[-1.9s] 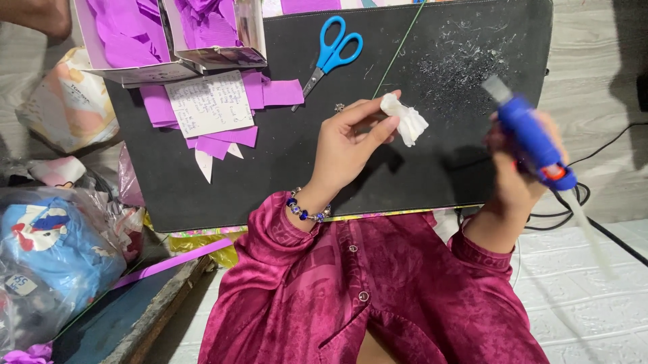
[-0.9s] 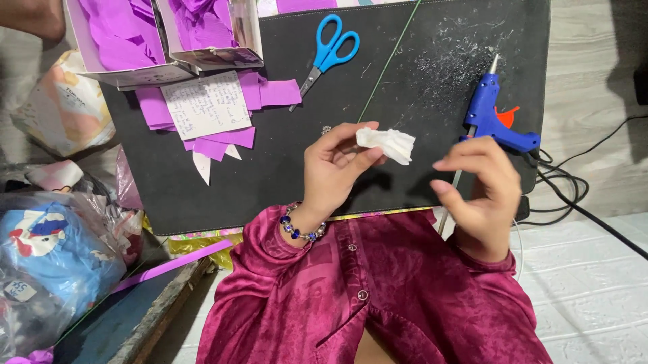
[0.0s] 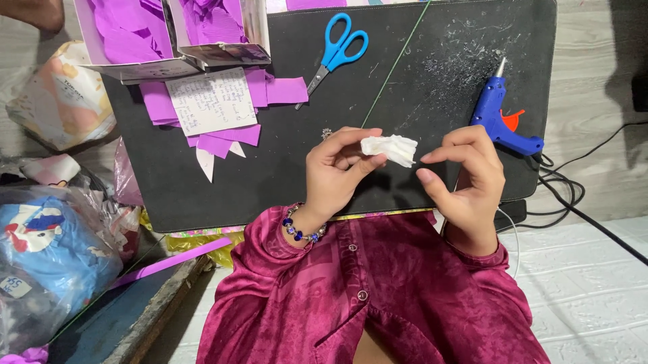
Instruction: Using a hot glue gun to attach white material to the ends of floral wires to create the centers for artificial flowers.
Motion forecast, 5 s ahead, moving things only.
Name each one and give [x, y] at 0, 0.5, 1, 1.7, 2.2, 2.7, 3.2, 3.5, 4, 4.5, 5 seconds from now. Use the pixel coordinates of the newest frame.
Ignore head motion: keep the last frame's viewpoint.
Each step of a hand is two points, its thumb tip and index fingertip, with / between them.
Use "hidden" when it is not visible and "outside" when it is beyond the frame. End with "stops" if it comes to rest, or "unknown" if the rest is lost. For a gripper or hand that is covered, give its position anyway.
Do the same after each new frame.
blue hot glue gun: [493, 113] [493, 113] [493, 113] [493, 113] [493, 113] [493, 113] [493, 113] [493, 113] [492, 114] [539, 167] [501, 165]
white tissue piece: [391, 149] [390, 150] [389, 150] [390, 153] [391, 157] [395, 165] [398, 163] [393, 154] [394, 126] [437, 105] [437, 112]
left hand: [384, 157]/[376, 130] [382, 155]/[376, 130] [382, 155]/[377, 130] [383, 158]/[382, 136] [385, 158]/[385, 136] [392, 164]/[393, 141] [392, 167]/[396, 143] [387, 152]/[391, 135] [386, 125]/[388, 107] [426, 107]/[425, 91] [427, 117]/[423, 101]
right hand: [416, 165]/[425, 159] [417, 160]/[422, 163] [409, 163]/[415, 162] [415, 154]/[421, 155] [414, 162]/[403, 159] [393, 164]/[400, 164] [398, 158]/[407, 163] [497, 130]/[486, 122] [503, 149]/[509, 120] [513, 155]/[531, 156] [485, 168]/[495, 165]

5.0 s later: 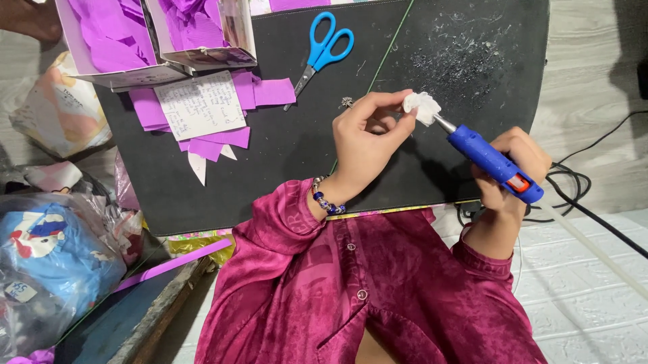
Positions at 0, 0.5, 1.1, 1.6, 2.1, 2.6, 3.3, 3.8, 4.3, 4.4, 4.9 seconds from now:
blue hot glue gun: [490, 160] [482, 162] [492, 163] [500, 167] [495, 173] [492, 166] [493, 167] [488, 171] stops
white tissue piece: [422, 107] [416, 109] [414, 112] [416, 120] [421, 134] [421, 135] [425, 136] [418, 124] [418, 131] stops
left hand: [412, 112]/[408, 96] [407, 111]/[402, 101] [406, 115]/[398, 104] [407, 120]/[406, 105] [412, 130]/[422, 116] [413, 133]/[424, 115] [416, 131]/[427, 115] [408, 122]/[417, 107] [405, 126]/[421, 109] stops
right hand: [475, 163]/[486, 159] [467, 171]/[481, 161] [476, 169]/[488, 160] [485, 175]/[497, 164] [486, 181]/[490, 167] [478, 168]/[491, 163] [476, 167]/[493, 163] [475, 174]/[486, 164] stops

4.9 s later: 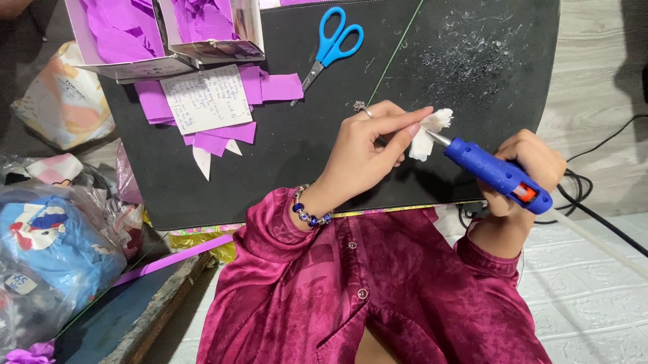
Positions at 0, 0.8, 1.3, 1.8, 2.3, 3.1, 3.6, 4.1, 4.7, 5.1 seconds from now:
blue hot glue gun: [494, 172] [493, 171] [497, 169] [500, 169] [489, 168] [500, 86] stops
white tissue piece: [427, 132] [430, 133] [427, 131] [426, 131] [418, 118] [302, 130] [271, 144] [288, 147] [332, 134] [360, 129]
green floral wire with white tip: [390, 63] [390, 63] [390, 63] [390, 63] [390, 63] [390, 63] [390, 63] [447, 51] [477, 37] [503, 50]
left hand: [414, 128]/[430, 111] [417, 129]/[434, 110] [414, 125]/[430, 109] [414, 127]/[429, 110] [403, 114]/[418, 98] [289, 126]/[296, 112] [258, 141]/[260, 133] [279, 142]/[283, 140] [317, 127]/[319, 113] [340, 124]/[348, 105]
right hand: [482, 177]/[497, 167] [479, 179]/[497, 167] [484, 173]/[501, 165] [486, 169]/[502, 166] [481, 161]/[489, 164] [406, 124]/[394, 116] [364, 130]/[366, 136] [466, 68]/[430, 73] [495, 45]/[461, 52] [490, 61]/[463, 68]

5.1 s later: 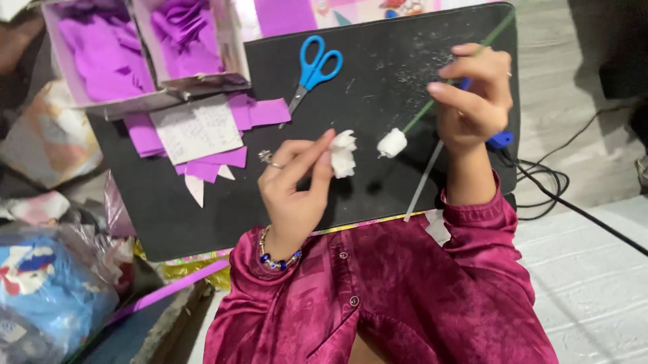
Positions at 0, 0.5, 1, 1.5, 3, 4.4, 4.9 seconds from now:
white tissue piece: [342, 154] [332, 154] [318, 149] [320, 146] [334, 149] [344, 214] [365, 224]
green floral wire with white tip: [461, 71] [457, 97] [453, 107] [452, 116] [453, 106] [439, 102] [405, 104]
left hand: [324, 151]/[328, 134] [316, 155]/[317, 141] [302, 152]/[299, 141] [306, 151]/[301, 140] [328, 165]/[324, 152] [348, 227]/[347, 208] [368, 238]/[388, 214]
right hand: [449, 83]/[428, 91] [424, 111]/[411, 119] [421, 119]/[396, 129] [428, 128]/[392, 126] [414, 123]/[393, 128] [390, 160]/[375, 162] [389, 156]/[375, 163]

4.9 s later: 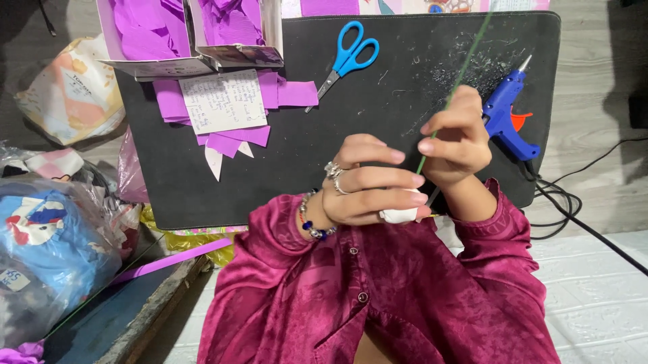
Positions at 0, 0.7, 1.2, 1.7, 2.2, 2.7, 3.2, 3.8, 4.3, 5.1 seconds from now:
white tissue piece: [401, 209] [431, 182] [437, 224] [423, 237] [457, 232] [427, 213] [424, 167] [393, 156] [409, 202] [401, 121]
green floral wire with white tip: [452, 96] [481, 36] [436, 62] [418, 77] [438, 90] [424, 74] [450, 46] [442, 64] [435, 80] [397, 20]
left hand: [402, 224]/[426, 202] [474, 171]/[479, 158] [477, 229]/[465, 195] [461, 240]/[448, 210] [471, 205]/[478, 210] [485, 210]/[456, 190] [453, 215]/[477, 133] [438, 201]/[439, 131] [448, 217]/[428, 189] [410, 140]/[424, 105]
right hand: [428, 146]/[411, 152] [490, 81]/[464, 82] [454, 104]/[443, 114] [432, 132]/[444, 138] [460, 149]/[460, 145] [434, 136]/[424, 134] [452, 106]/[450, 109] [453, 82]/[439, 103] [446, 115]/[434, 111] [419, 123]/[420, 102]

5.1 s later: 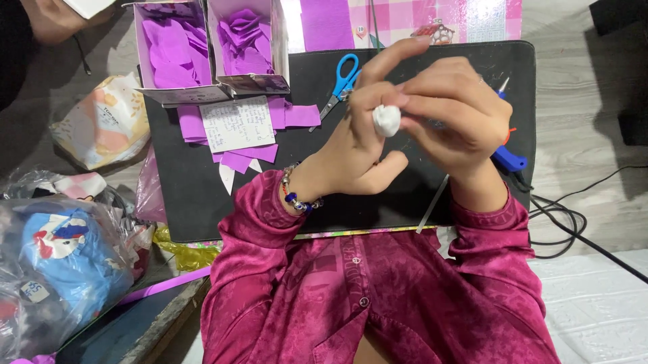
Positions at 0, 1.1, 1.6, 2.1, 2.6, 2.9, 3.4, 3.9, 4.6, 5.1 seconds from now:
blue hot glue gun: [498, 147] [498, 147] [498, 147] [498, 147] [498, 147] [498, 147] [498, 147] [498, 147] [501, 114] [457, 122]
white tissue piece: [386, 119] [407, 123] [621, 177] [529, 128] [370, 131] [365, 130] [356, 131] [366, 129] [413, 109] [423, 113]
green floral wire with white tip: [377, 40] [375, 55] [550, 91] [381, 202] [314, 207] [322, 216] [323, 214] [326, 215] [360, 201] [365, 203]
left hand: [397, 138]/[402, 103] [411, 119]/[406, 98] [426, 101]/[426, 31] [209, 261]/[228, 247] [341, 125]/[367, 126] [352, 113]/[373, 136] [349, 128]/[367, 122] [357, 128]/[363, 134] [402, 108]/[406, 116] [413, 112]/[416, 110]
right hand: [399, 119]/[400, 103] [397, 127]/[398, 111] [529, 173]/[591, 152] [537, 136]/[514, 124] [363, 145]/[357, 131] [362, 140]/[356, 126] [360, 137]/[361, 117] [483, 158]/[505, 116] [507, 177]/[513, 149] [464, 188]/[462, 160]

